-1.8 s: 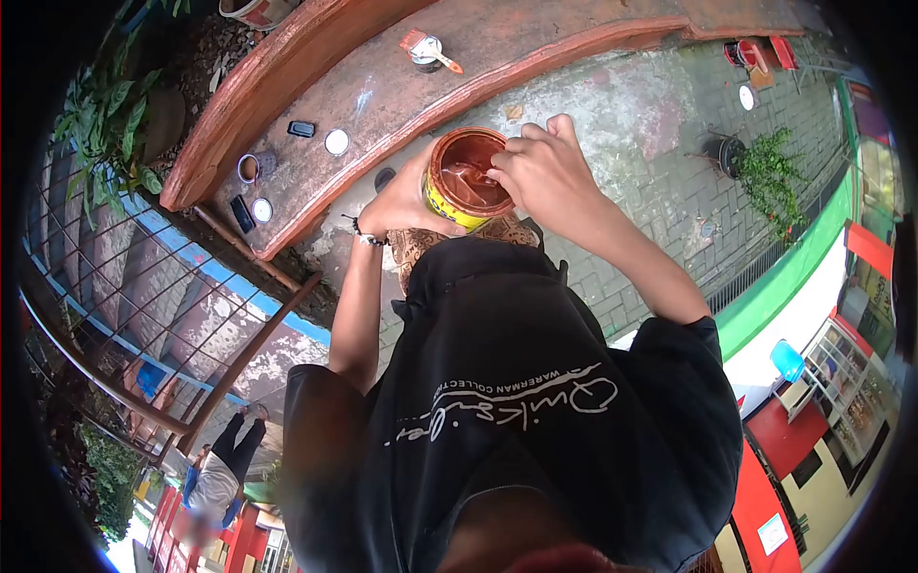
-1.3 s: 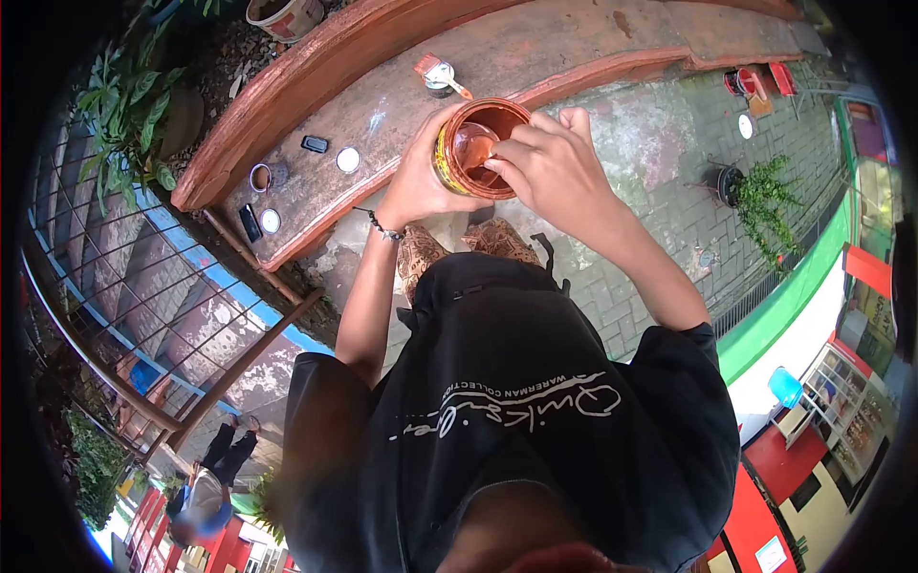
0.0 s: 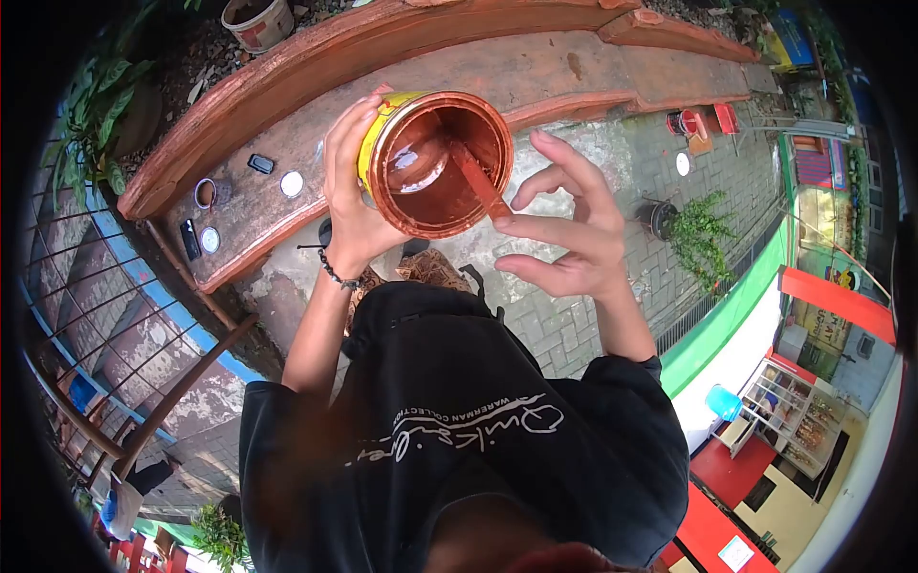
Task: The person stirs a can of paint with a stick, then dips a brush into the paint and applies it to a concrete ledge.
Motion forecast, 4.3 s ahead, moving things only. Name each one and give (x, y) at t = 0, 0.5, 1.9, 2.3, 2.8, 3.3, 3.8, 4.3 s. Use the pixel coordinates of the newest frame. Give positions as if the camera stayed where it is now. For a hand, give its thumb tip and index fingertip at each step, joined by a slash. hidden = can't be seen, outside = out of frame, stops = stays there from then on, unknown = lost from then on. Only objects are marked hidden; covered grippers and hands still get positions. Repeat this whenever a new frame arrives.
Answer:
yellow paint can: (430, 162) (439, 172) (463, 168) (469, 191) (462, 191) (447, 193) stops
paint-coated stirring stick: (479, 180) (475, 199) (502, 198) (487, 211) (473, 199) (460, 195) (448, 192) (441, 188)
left hand: (446, 196)/(383, 111) (446, 218)/(397, 112) (463, 216)/(432, 118) (468, 233)/(449, 137) (472, 237)/(433, 139) (457, 235)/(423, 148) stops
right hand: (506, 257)/(500, 213) (642, 146)/(580, 151) (527, 212)/(526, 176) (509, 220)/(514, 205) (515, 206)/(518, 203) (471, 206)/(481, 204) (478, 206)/(486, 203) (461, 209)/(470, 204)

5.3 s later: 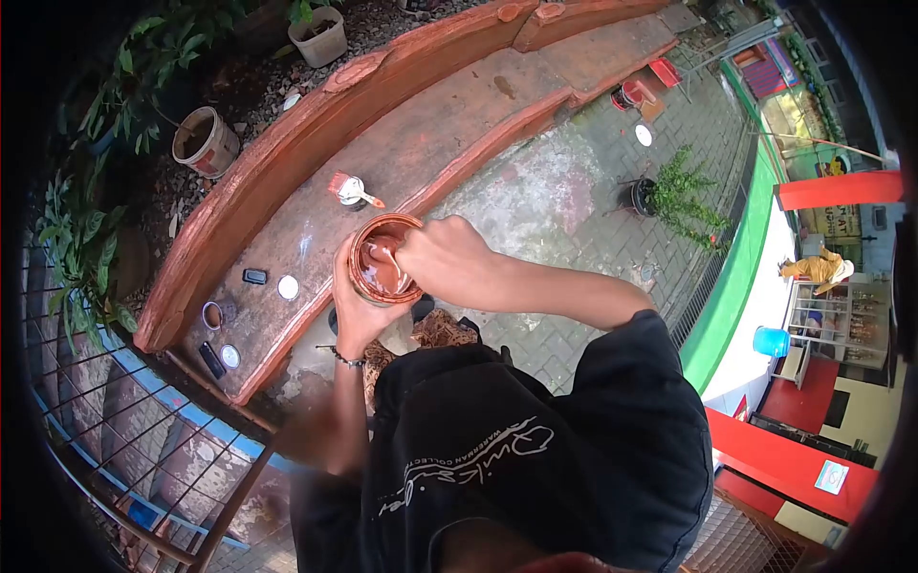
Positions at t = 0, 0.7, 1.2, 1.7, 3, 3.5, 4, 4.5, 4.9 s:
yellow paint can: (387, 259) (359, 261) (358, 275) (316, 255) (243, 212) (240, 226) (237, 236) (206, 231) (243, 230)
paint-coated stirring stick: (390, 258) (358, 250) (344, 266) (313, 241) (245, 199) (237, 232) (236, 261) (210, 271) (248, 253)
left hand: (417, 294)/(358, 232) (396, 286)/(317, 242) (385, 306)/(327, 253) (363, 256)/(277, 254) (291, 220)/(191, 222) (279, 224)/(192, 251) (279, 224)/(191, 253) (281, 208)/(183, 243) (284, 215)/(187, 261)
right hand: (411, 261)/(418, 254) (374, 257)/(386, 250) (358, 276)/(370, 271) (328, 239)/(336, 235) (286, 206)/(283, 198) (261, 239)/(262, 228) (262, 251)/(248, 239) (232, 287)/(230, 270) (269, 257)/(269, 242)

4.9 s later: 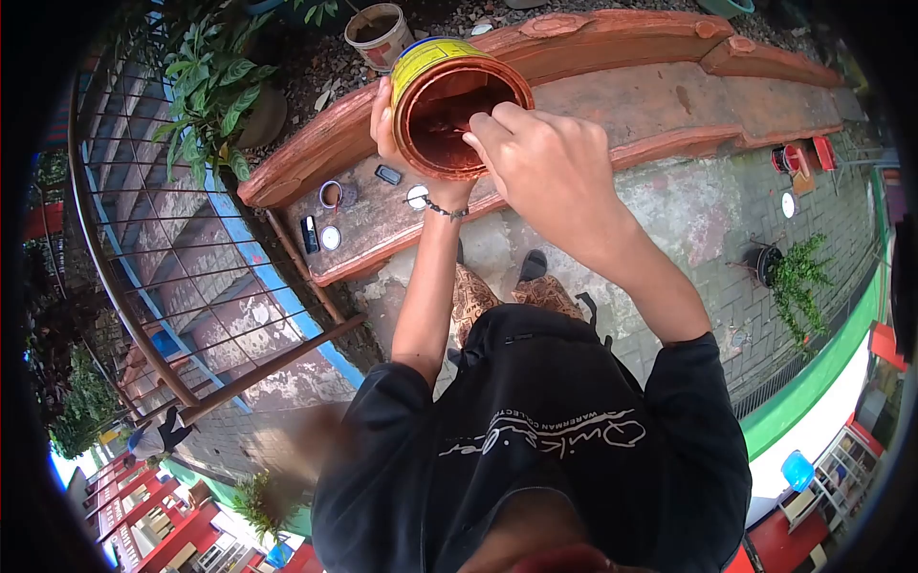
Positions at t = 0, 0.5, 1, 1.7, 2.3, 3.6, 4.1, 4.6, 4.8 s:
yellow paint can: (456, 109) (501, 184) (495, 196) (524, 193) (523, 194) (490, 194) (496, 190) stops
paint-coated stirring stick: (459, 130) (515, 179) (540, 191) (559, 190) (565, 187) (531, 186) (532, 187) stops
left hand: (499, 115)/(383, 111) (520, 220)/(471, 157) (500, 228)/(467, 174) (522, 222)/(498, 169) (521, 225)/(500, 170) (495, 224)/(466, 175) (497, 219)/(470, 168) (500, 219)/(473, 170) (504, 224)/(478, 174)
right hand: (481, 144)/(488, 130) (529, 177)/(542, 175) (568, 184)/(572, 189) (586, 180)/(589, 186) (583, 180)/(588, 186) (550, 174)/(558, 182) (547, 173)/(556, 182) (553, 175)/(560, 185) (559, 179)/(566, 188)

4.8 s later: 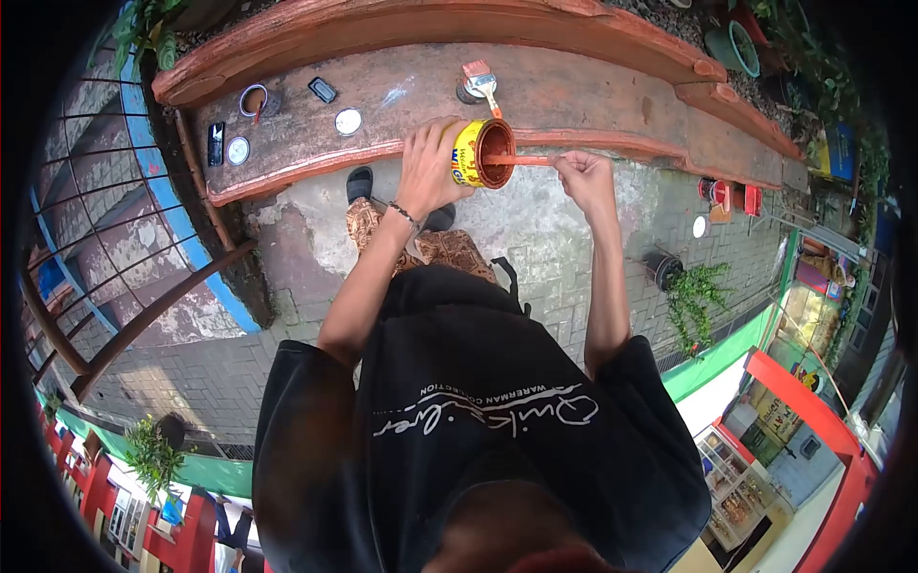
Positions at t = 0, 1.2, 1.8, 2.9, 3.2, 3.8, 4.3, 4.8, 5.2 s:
yellow paint can: (483, 153) (459, 87) (390, 76) (394, 152) (392, 146) (252, 311) (197, 452) (185, 492) (157, 492)
paint-coated stirring stick: (522, 160) (517, 88) outside outside outside hidden hidden hidden hidden
wide paintbrush with orange-tipped handle: (483, 86) (483, 86) (483, 86) (485, 89) (491, 77) (253, 277) (175, 443) (162, 480) (139, 479)
left hand: (472, 185)/(467, 126) (464, 127)/(436, 61) (413, 96)/(377, 67) (433, 156)/(375, 155) (416, 151)/(356, 147) (284, 316)/(226, 319) (208, 446)/(185, 455) (191, 486)/(183, 496) (163, 492)/(153, 493)
right hand: (550, 160)/(552, 171) (554, 114)/(547, 112) outside (488, 115)/(493, 116) (499, 106)/(498, 105) (308, 283)/(299, 272) (167, 435)/(171, 428) (147, 475)/(153, 475) (125, 476)/(130, 475)

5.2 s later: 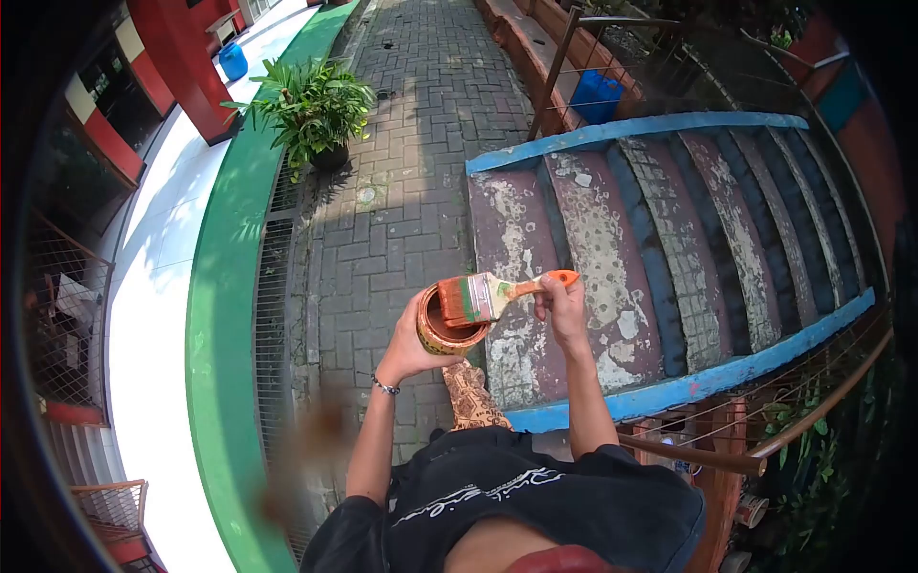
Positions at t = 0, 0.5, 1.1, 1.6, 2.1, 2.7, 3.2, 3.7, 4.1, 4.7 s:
yellow paint can: (450, 319) (426, 117) (438, 32) (451, 4) outside outside outside outside outside (520, 9)
wide paintbrush with orange-tipped handle: (502, 294) (455, 73) (459, 6) outside outside outside outside outside outside outside
left hand: (463, 358)/(439, 288) (430, 135)/(419, 103) (434, 39)/(436, 26) (449, 10)/outside outside outside outside outside outside (517, 9)/(522, 8)
right hand: (545, 274)/(537, 288) (482, 65)/(481, 76) outside/(473, 2) outside outside outside outside outside outside (528, 7)/(525, 7)

